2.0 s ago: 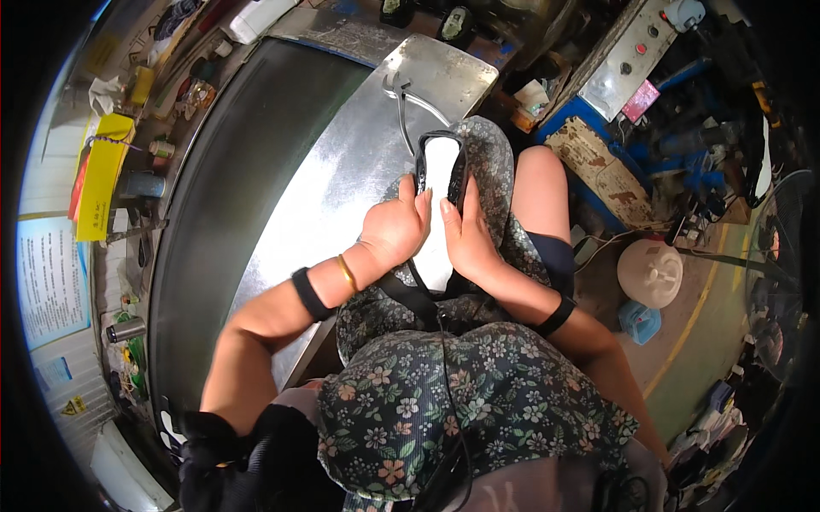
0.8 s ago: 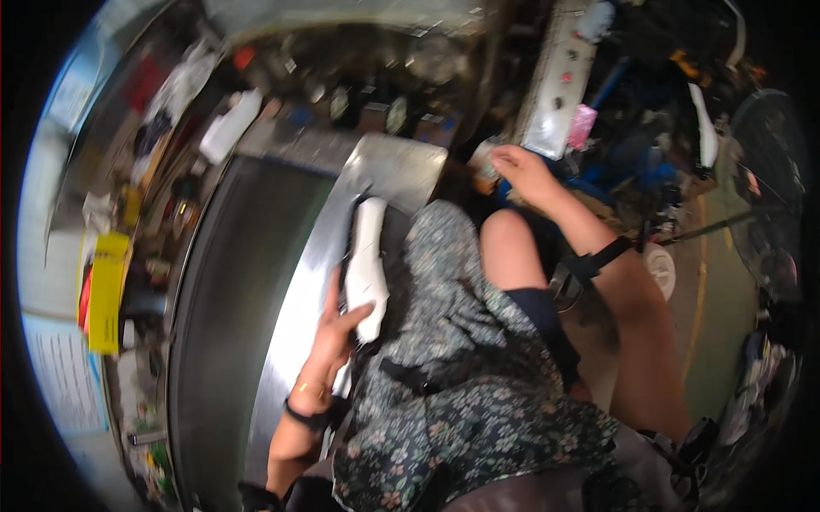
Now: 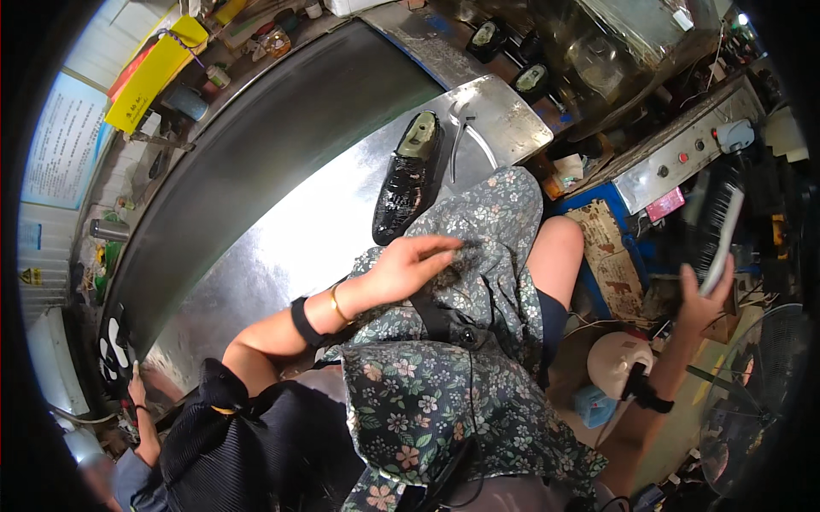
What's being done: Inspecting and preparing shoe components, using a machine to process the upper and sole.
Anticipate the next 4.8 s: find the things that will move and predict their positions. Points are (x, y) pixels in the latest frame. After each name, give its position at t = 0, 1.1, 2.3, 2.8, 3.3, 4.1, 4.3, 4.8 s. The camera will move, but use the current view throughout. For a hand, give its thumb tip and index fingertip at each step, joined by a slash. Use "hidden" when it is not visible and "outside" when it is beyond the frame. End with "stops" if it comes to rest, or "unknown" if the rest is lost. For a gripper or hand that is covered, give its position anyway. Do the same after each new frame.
black shoe on last with white insole: (407, 179) (407, 179) (574, 249) (615, 253) (776, 269) (766, 269) (769, 265) (778, 249)
black shoe on last with white insole: (715, 230) (461, 17) (467, 20) stops
left hand: (444, 255)/(454, 238) (479, 34)/(457, 26) (534, 339)/(569, 279) (541, 331)/(577, 287) (479, 290)/(491, 271) (485, 282)/(493, 268) (487, 279)/(496, 265) (486, 276)/(489, 265)
right hand: (690, 269)/(726, 255) (547, 253)/(550, 244) (605, 272)/(578, 244) (634, 277)/(637, 251) (757, 279)/(773, 275) (741, 273)/(762, 268) (744, 269)/(764, 264) (759, 251)/(774, 249)

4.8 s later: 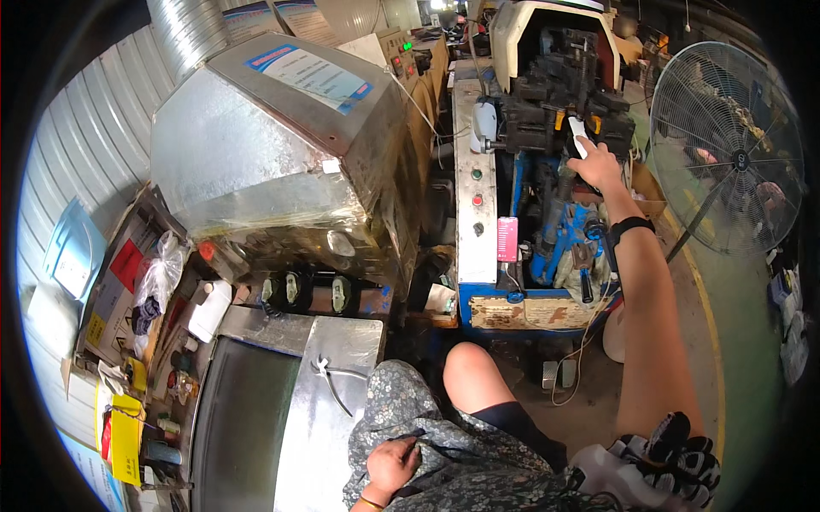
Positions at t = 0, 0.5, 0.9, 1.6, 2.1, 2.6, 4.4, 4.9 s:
black shoe on last with white insole: (578, 138) (579, 130) (580, 130) (579, 130) (580, 128) (578, 133) (369, 448) (351, 297)
right hand: (574, 165)/(582, 138) (576, 154)/(583, 126) (577, 156)/(585, 127) (574, 146)/(581, 118) (573, 145)/(590, 122) (574, 152)/(591, 127) (441, 407)/(421, 411) (357, 306)/(372, 289)

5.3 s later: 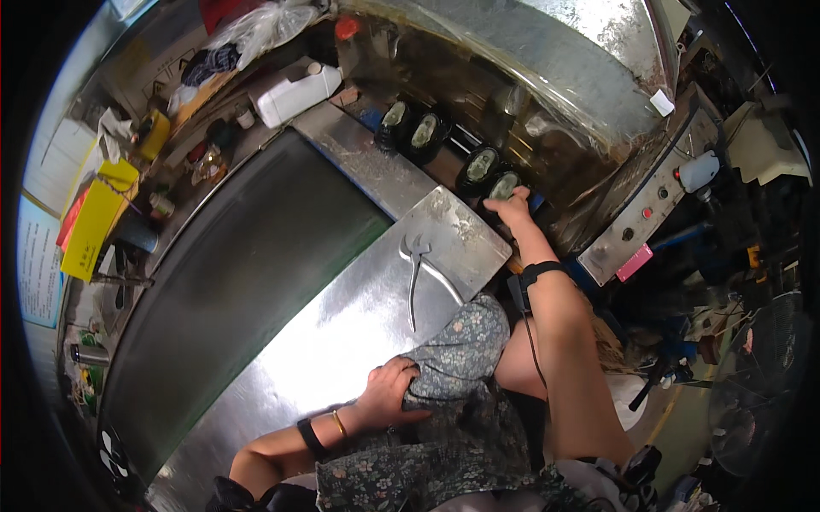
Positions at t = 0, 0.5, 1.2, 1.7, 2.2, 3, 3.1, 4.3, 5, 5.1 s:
black shoe on last with white insole: hidden hidden hidden hidden (148, 428) (141, 374) (145, 367) (216, 359) (510, 484) (515, 485)
left hand: (426, 413)/(420, 371) (428, 409)/(418, 370) (457, 418)/(470, 403) (454, 402)/(464, 388) (459, 405)/(471, 390) (167, 365)/(150, 350) (163, 363)/(147, 347) (150, 395)/(143, 343) (521, 359)/(536, 373) (506, 358)/(518, 360)
right hand: (489, 200)/(519, 189) (522, 323)/(528, 306) (496, 358)/(501, 337) (497, 360)/(503, 344) (512, 357)/(517, 340) (523, 362)/(534, 330) (525, 363)/(536, 331) (499, 350)/(498, 324) (518, 407)/(528, 384) (506, 395)/(522, 369)

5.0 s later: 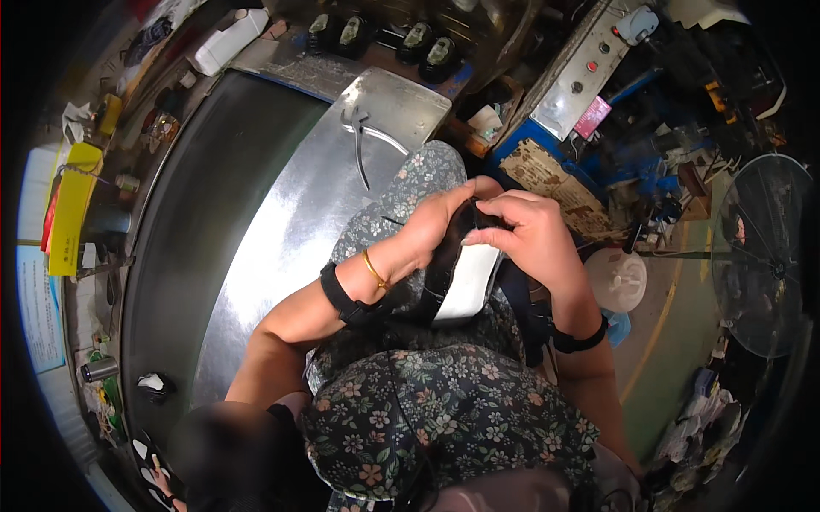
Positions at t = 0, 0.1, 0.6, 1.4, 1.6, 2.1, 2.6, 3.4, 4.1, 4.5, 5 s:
black shoe on last with white insole: (464, 266) (462, 253) (447, 240) (432, 236) (443, 244) (405, 240) (436, 249) (444, 302) (440, 294) (432, 291) (458, 294)
metal lasting pliers: (365, 140) (365, 140) (365, 140) (365, 140) (365, 140) (365, 140) (365, 140) (365, 140) (367, 143) (405, 157) (512, 282)
left hand: (467, 176)/(493, 195) (452, 181)/(471, 188) (431, 223)/(417, 175) (421, 215)/(413, 186) (422, 220)/(417, 184) (391, 178)/(376, 203) (352, 179)/(393, 181) (460, 302)/(469, 289) (460, 301)/(467, 273) (468, 281)/(467, 266) (477, 298)/(481, 279)
right hand: (482, 232)/(483, 202) (463, 219)/(472, 188) (430, 217)/(439, 181) (430, 228)/(442, 230) (441, 235)/(443, 216) (403, 227)/(434, 201) (440, 260)/(440, 199) (466, 269)/(465, 258) (377, 158)/(397, 144) (400, 147)/(397, 162) (524, 314)/(529, 318)

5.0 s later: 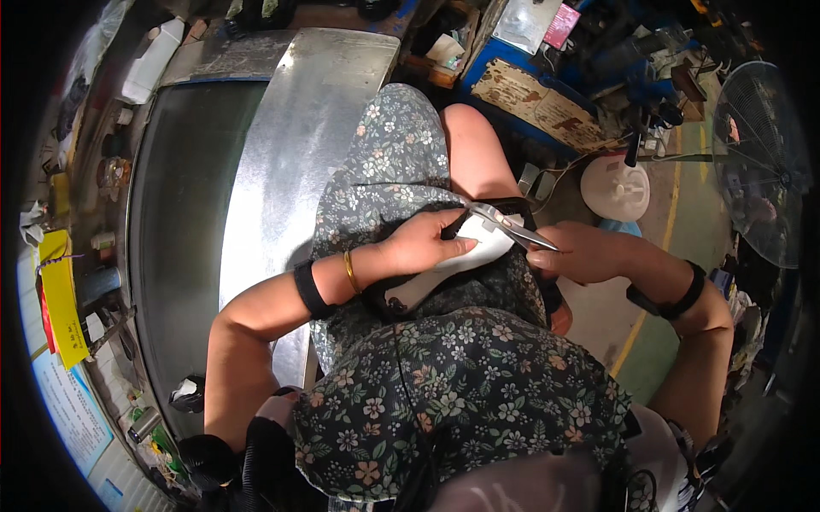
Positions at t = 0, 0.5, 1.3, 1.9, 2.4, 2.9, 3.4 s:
black shoe on last with white insole: (451, 256) (460, 255) (441, 253) (447, 247) (406, 188) (404, 207) (392, 172)
metal lasting pliers: (510, 228) (505, 237) (516, 229) (318, 129) (294, 146) stops
left hand: (475, 248)/(476, 224) (472, 235)/(485, 223) (473, 249)/(460, 220) (404, 310)/(396, 240) (315, 124)/(353, 111) (356, 117)/(357, 129) (311, 124)/(331, 117)
right hand: (530, 258)/(537, 259) (513, 248)/(520, 238) (515, 260)/(526, 264) (331, 139)/(330, 121) (465, 168)/(454, 180) (365, 111)/(380, 115) (417, 214)/(408, 156)

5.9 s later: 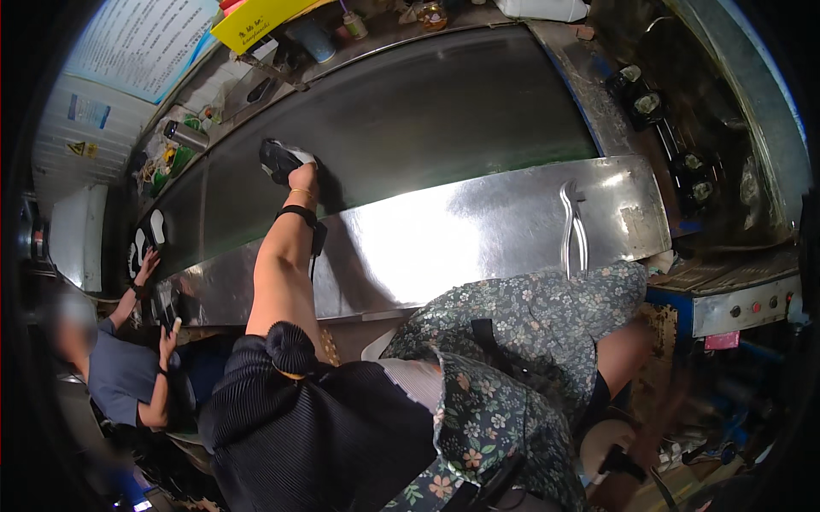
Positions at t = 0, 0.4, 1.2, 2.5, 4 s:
black shoe on last with white insole: (287, 161) (431, 165) (655, 454) (620, 366) (596, 333)
left hand: (308, 159)/(306, 166) (403, 202)/(417, 198) (632, 375)/(649, 352) (593, 280)/(577, 283) (558, 303)/(544, 238)
right hand: (677, 377)/(691, 360) (633, 289)/(642, 270) (613, 380)/(639, 359) (604, 320)/(608, 308) (706, 299)/(695, 280)

